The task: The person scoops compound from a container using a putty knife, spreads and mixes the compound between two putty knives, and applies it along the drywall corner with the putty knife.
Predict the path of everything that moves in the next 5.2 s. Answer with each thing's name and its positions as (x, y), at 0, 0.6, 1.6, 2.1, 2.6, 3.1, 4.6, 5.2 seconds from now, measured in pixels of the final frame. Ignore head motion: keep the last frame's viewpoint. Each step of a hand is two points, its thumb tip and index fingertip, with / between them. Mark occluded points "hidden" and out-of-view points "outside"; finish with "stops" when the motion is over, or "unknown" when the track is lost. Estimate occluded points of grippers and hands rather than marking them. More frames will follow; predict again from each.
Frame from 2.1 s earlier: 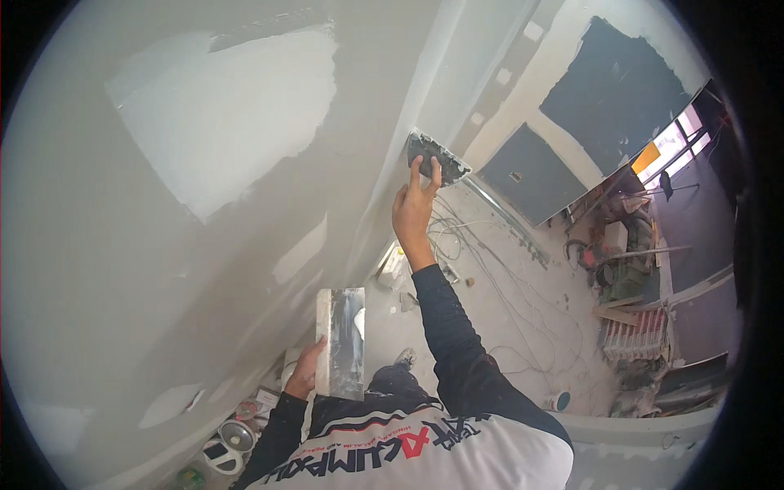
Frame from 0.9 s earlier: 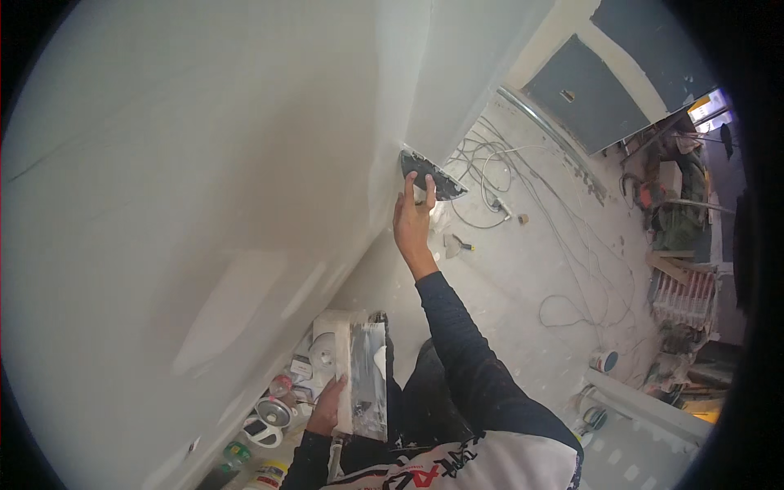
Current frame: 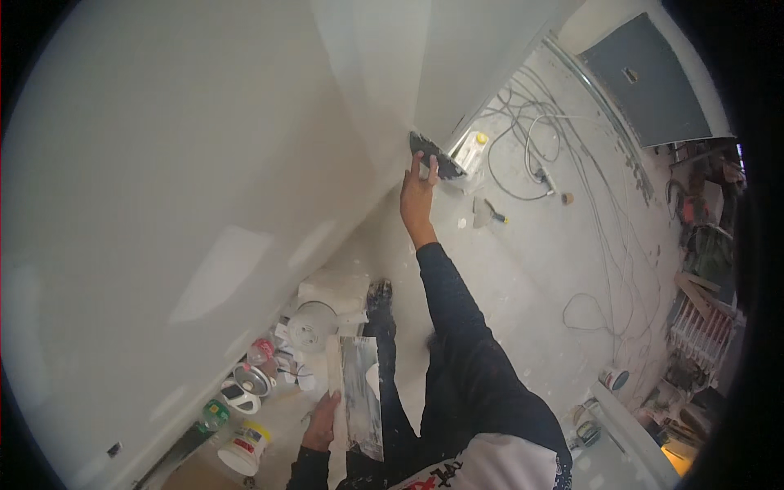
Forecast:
putty knife with narrow handle: (431, 160) (466, 294) (488, 291) (412, 286) (408, 268) (466, 171) (465, 140) (459, 136)
wide rectangular putty knife: (355, 397) (385, 338) (391, 305) (357, 286) (371, 287) (374, 278) stops
left hand: (334, 391)/(343, 385) (365, 337)/(380, 334) (372, 315)/(377, 302) (348, 297)/(347, 285) (365, 302)/(358, 287) (364, 288)/(358, 276) stops
right hand: (406, 177)/(419, 155) (471, 322)/(467, 286) (495, 311)/(488, 289) (427, 295)/(416, 286) (427, 280)/(414, 263) (504, 195)/(473, 177) (494, 160)/(468, 142) (490, 159)/(465, 134)

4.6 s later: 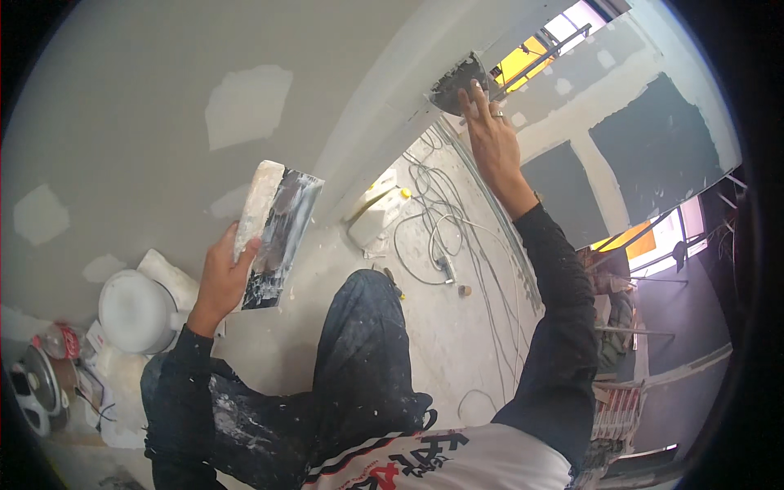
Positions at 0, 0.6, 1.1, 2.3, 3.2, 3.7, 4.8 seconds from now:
putty knife with narrow handle: (464, 91) (470, 73) (452, 96) (435, 119) (477, 51) (413, 110) (309, 277)
wide rectangular putty knife: (276, 236) (274, 235) (274, 233) (274, 232) (259, 233) stops
left hand: (256, 237)/(252, 228) (255, 237)/(250, 228) (254, 237)/(246, 227) (254, 235)/(246, 226) (241, 234)/(232, 221) (244, 234)/(237, 222) (239, 233)/(252, 239)
right hand: (479, 123)/(469, 90) (485, 106)/(476, 72) (468, 130)/(458, 96) (444, 152)/(438, 119) (455, 47)/(447, 47) (395, 110)/(387, 115) (330, 288)/(320, 288)

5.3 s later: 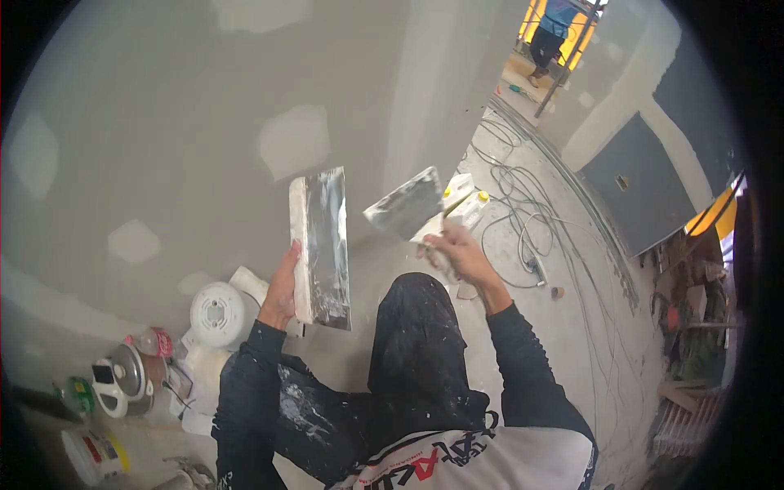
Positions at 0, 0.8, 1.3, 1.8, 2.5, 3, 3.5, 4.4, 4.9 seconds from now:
putty knife with narrow handle: (416, 218) (374, 272) (476, 119) (508, 45) (531, 35) (512, 86) (496, 8) (448, 125) (422, 177)
wide rectangular putty knife: (321, 250) (307, 239) (329, 253) (331, 255) (330, 256) (327, 253) (321, 253) (317, 256) (313, 261)
left hand: (298, 244)/(318, 246) (286, 251)/(288, 240) (306, 261)/(308, 251) (313, 260)/(311, 253) (312, 259)/(310, 254) (308, 257)/(307, 248) (303, 256)/(302, 250) (301, 258)/(302, 252) (300, 261)/(300, 256)
right hand: (427, 244)/(421, 242) (403, 278)/(383, 294) (497, 170)/(488, 135) (543, 75)/(518, 42) (563, 71)/(536, 31) (497, 111)/(521, 92) (476, 12)/(474, 11) (429, 137)/(426, 137) (406, 188)/(404, 189)

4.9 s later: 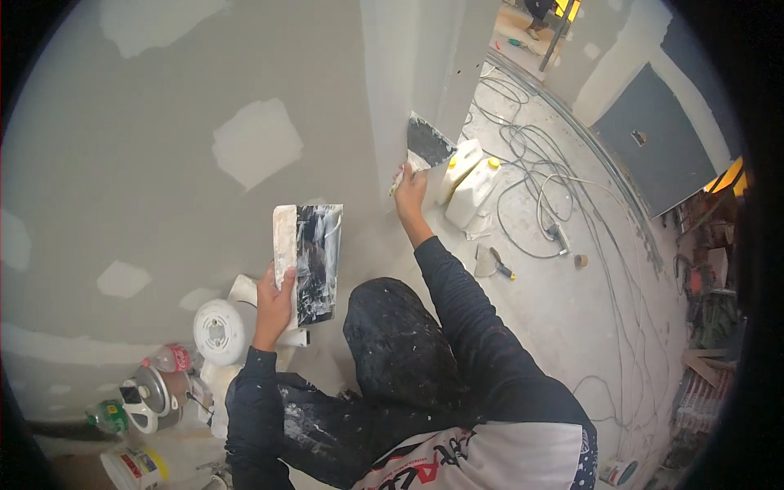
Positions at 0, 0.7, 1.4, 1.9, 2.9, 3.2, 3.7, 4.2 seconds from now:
putty knife with narrow handle: (424, 149) (374, 266) (365, 268) (447, 134) (449, 83) (447, 71) (427, 144) (410, 202)
wide rectangular putty knife: (307, 265) (326, 268) (302, 257) (348, 266) (309, 259) stops
left hand: (293, 268)/(294, 260) (301, 262)/(324, 263) (288, 273)/(286, 260) (333, 280)/(327, 269) (297, 266)/(291, 258) (297, 266)/(290, 254) (295, 268)/(291, 259) (285, 259)/(293, 251)
right hand: (407, 165)/(405, 166) (398, 280)/(392, 284) (401, 301)/(381, 273) (461, 173)/(459, 150) (431, 113)/(427, 109) (427, 91)/(427, 101) (413, 162)/(413, 169) (406, 231)/(398, 228)

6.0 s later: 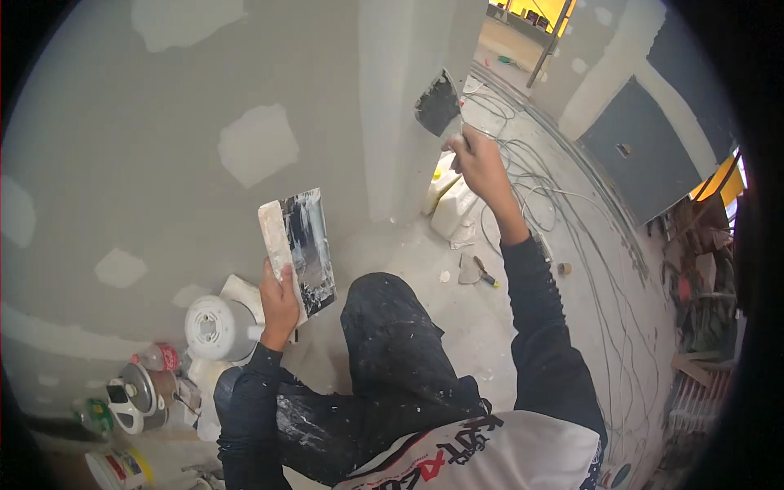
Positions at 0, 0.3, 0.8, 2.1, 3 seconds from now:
putty knife with narrow handle: (445, 115) (449, 126) (434, 65) (392, 225) (324, 261)
left hand: (287, 267)/(279, 258) (290, 266)/(278, 255) (298, 259)/(295, 250) (283, 269)/(277, 261) (247, 266)/(261, 260)
right hand: (453, 142)/(452, 146) (453, 148)/(453, 152) (421, 96)/(426, 88) (388, 232)/(390, 239) (347, 260)/(331, 262)

